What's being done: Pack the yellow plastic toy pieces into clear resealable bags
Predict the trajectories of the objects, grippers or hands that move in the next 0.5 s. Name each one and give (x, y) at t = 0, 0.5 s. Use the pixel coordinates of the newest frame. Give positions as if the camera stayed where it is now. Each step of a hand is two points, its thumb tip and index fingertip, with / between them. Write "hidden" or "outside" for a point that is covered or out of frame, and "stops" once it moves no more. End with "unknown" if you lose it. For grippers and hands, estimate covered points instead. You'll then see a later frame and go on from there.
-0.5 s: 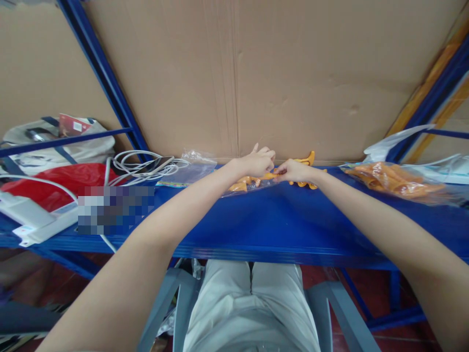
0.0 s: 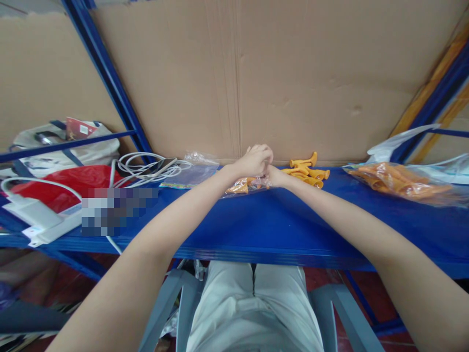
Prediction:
left hand: (261, 164)/(268, 165) (234, 167)/(233, 173)

